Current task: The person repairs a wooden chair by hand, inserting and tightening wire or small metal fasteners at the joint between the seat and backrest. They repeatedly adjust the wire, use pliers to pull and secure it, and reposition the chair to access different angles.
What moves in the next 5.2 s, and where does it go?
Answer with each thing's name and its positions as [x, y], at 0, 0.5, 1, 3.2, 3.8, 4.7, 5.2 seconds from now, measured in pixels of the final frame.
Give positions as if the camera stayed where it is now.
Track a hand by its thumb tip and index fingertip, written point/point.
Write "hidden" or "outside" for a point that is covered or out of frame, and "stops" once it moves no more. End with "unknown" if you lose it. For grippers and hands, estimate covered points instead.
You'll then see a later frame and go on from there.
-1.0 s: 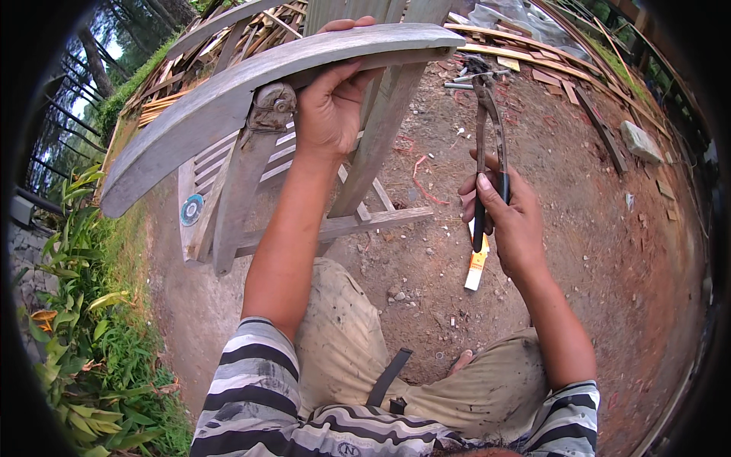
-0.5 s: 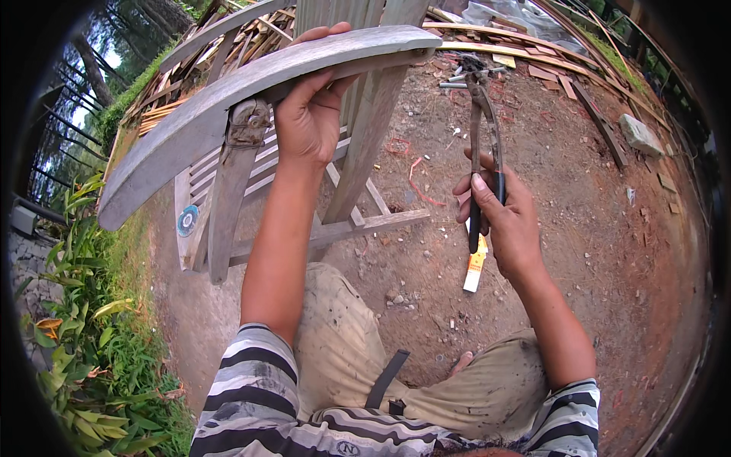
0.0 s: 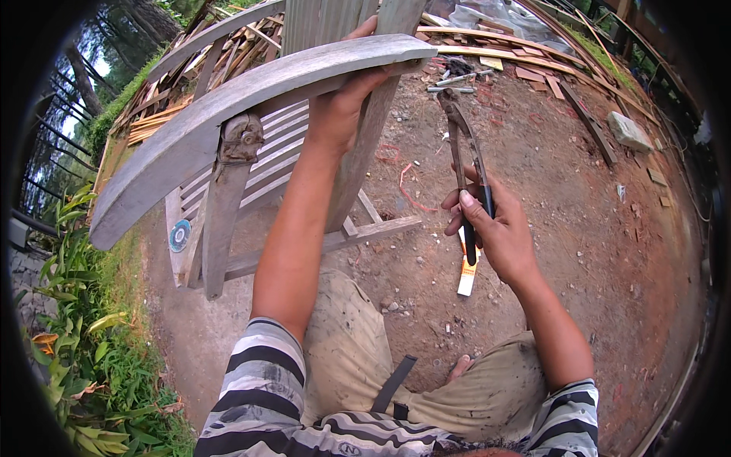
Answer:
long metal pliers with black grips: [468, 171] [474, 146] [491, 127] [503, 113] [498, 121] stops
weathered gray wooden chair: [257, 154] [254, 156] [258, 170] [284, 188] [283, 180] stops
left hand: [393, 70]/[373, 23] [415, 71]/[398, 36] [443, 95]/[421, 46] [472, 93]/[423, 38] [467, 96]/[420, 42] [469, 102]/[429, 55] [465, 93]/[433, 58]
right hand: [463, 194]/[461, 168] [487, 186]/[475, 126] [528, 180]/[494, 114] [527, 171]/[498, 114] [542, 188]/[509, 125] [525, 187]/[517, 131] [518, 188]/[517, 137]

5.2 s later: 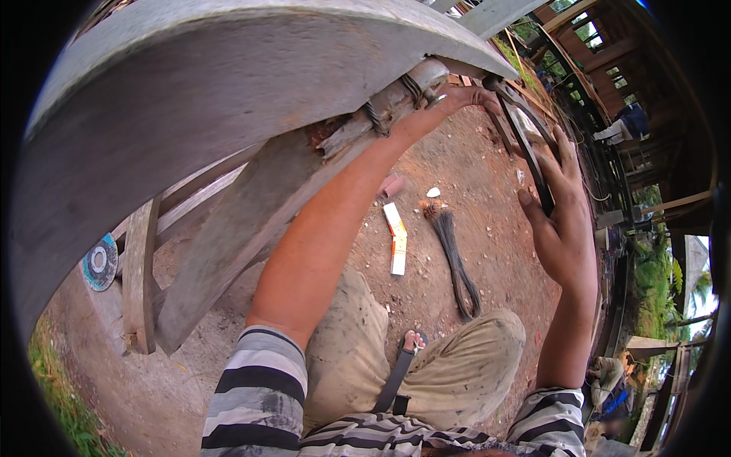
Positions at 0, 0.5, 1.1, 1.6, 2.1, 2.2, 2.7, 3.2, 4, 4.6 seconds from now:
long metal pliers with black grips: [527, 137] [526, 134] [525, 131] [524, 132] [534, 136] [525, 132] [523, 135] [522, 123] [521, 147] [521, 122]
weathered gray wooden chair: [240, 160] [238, 150] [238, 147] [240, 144] [246, 141] [241, 141] [239, 134] [228, 129] [234, 132] [235, 153]
left hand: [493, 103]/[466, 59] [490, 94]/[467, 49] [488, 91]/[473, 49] [485, 92]/[489, 70] [481, 77]/[494, 62] [478, 83]/[486, 61] [487, 78]/[491, 50] [475, 70]/[479, 48] [470, 71]/[477, 52] [444, 92]/[469, 70]
right hand: [529, 192]/[534, 154] [531, 186]/[530, 158] [541, 187]/[536, 155] [545, 188]/[532, 148] [549, 191]/[526, 143] [545, 195]/[520, 147] [542, 196]/[523, 146] [552, 182]/[537, 122] [536, 194]/[507, 146] [551, 191]/[533, 119]

